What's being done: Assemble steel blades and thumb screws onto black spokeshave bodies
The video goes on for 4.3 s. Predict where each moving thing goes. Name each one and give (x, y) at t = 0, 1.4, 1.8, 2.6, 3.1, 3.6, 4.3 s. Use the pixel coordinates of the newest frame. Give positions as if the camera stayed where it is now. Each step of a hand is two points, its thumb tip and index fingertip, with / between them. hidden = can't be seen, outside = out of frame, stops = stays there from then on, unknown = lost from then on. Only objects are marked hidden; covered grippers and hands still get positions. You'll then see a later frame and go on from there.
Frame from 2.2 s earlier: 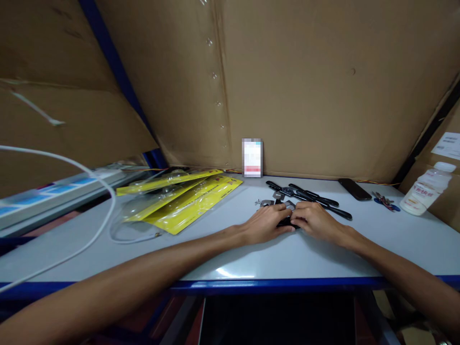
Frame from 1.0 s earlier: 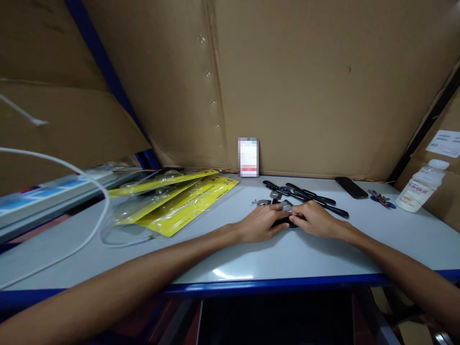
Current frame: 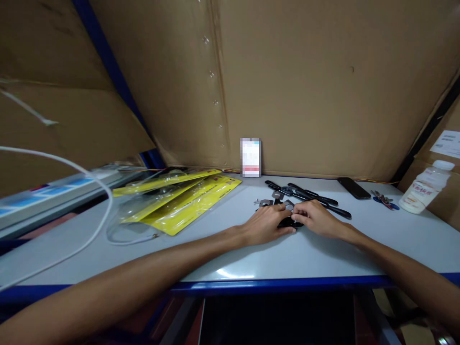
right hand: (293, 217)/(296, 224) (294, 221)/(296, 225) (296, 220)/(298, 226) (299, 220)/(293, 223) (296, 226)/(303, 230) (295, 224)/(297, 225) (293, 223)/(307, 232)

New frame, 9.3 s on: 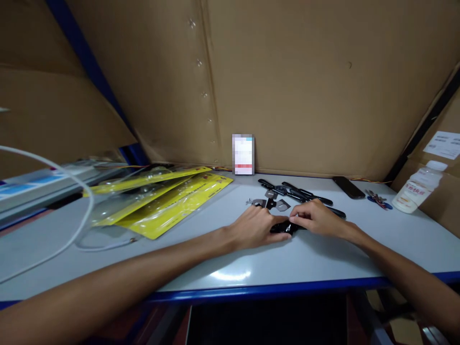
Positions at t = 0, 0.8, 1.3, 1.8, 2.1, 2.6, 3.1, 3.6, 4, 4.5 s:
black spokeshave body: (286, 227) (284, 232) (287, 231) (280, 232) (277, 232) (275, 234) (277, 233) (285, 231) (291, 231) (292, 230)
left hand: (287, 234)/(286, 221) (287, 234)/(285, 223) (289, 235)/(284, 221) (289, 235)/(285, 223) (288, 233)/(278, 227) (289, 235)/(284, 224) (290, 236)/(285, 223) (288, 237)/(284, 221) (287, 237)/(282, 219) (287, 237)/(269, 230)
right hand: (291, 219)/(292, 225) (285, 227)/(290, 236) (297, 221)/(298, 223) (286, 227)/(293, 228) (289, 225)/(293, 234) (291, 229)/(288, 230) (291, 232)/(288, 229) (294, 213)/(295, 217) (300, 229)/(305, 227) (301, 229)/(307, 228)

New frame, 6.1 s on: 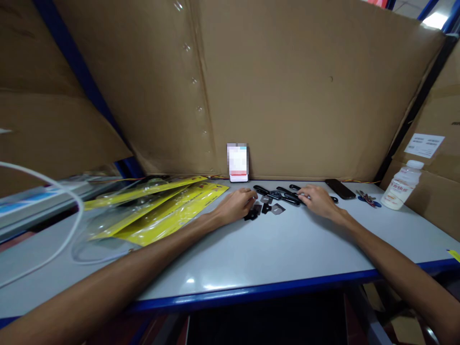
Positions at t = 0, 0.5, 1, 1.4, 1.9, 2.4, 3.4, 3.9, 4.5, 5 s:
black spokeshave body: (275, 195) (282, 198) (284, 202) (290, 183) (276, 228) (275, 226) (275, 226) (278, 222) stops
left hand: (254, 199)/(257, 201) (246, 203)/(257, 201) (251, 198)/(255, 200) (256, 215)/(251, 214) (261, 200)/(255, 205) (257, 206)/(262, 210) (267, 232)/(269, 226) (273, 228)/(265, 227) (260, 227)/(259, 229) (262, 225)/(264, 223)
right hand: (301, 196)/(298, 196) (301, 208)/(299, 207) (293, 212)/(302, 216) (300, 194)/(310, 199) (293, 233)/(301, 228) (280, 213)/(273, 205) (283, 209)/(278, 206) (281, 205)/(282, 203) (275, 211)/(277, 209) (279, 213)/(278, 213)

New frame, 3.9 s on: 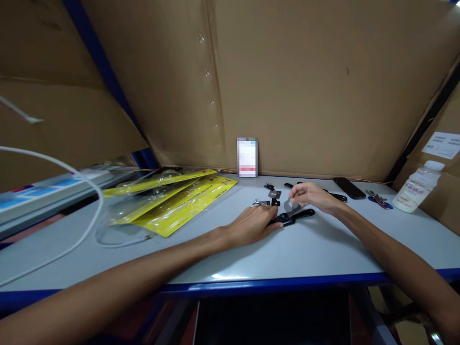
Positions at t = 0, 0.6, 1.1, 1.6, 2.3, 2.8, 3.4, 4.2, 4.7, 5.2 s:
slotted steel blade: (290, 206) (282, 211) (283, 213) (285, 205) (286, 206) (285, 210) (284, 213) (285, 220) stops
left hand: (280, 224)/(272, 222) (268, 222)/(267, 224) (269, 220)/(271, 219) (270, 219)/(271, 219) (270, 219)/(270, 219) (271, 216)/(268, 219) (271, 218)/(269, 221) (272, 225)/(269, 228) stops
right hand: (290, 202)/(290, 200) (283, 207)/(285, 206) (286, 210)/(286, 209) (288, 202)/(290, 202) (289, 203)/(290, 203) (287, 207)/(288, 207) (287, 211)/(288, 213) (290, 216)/(289, 218) stops

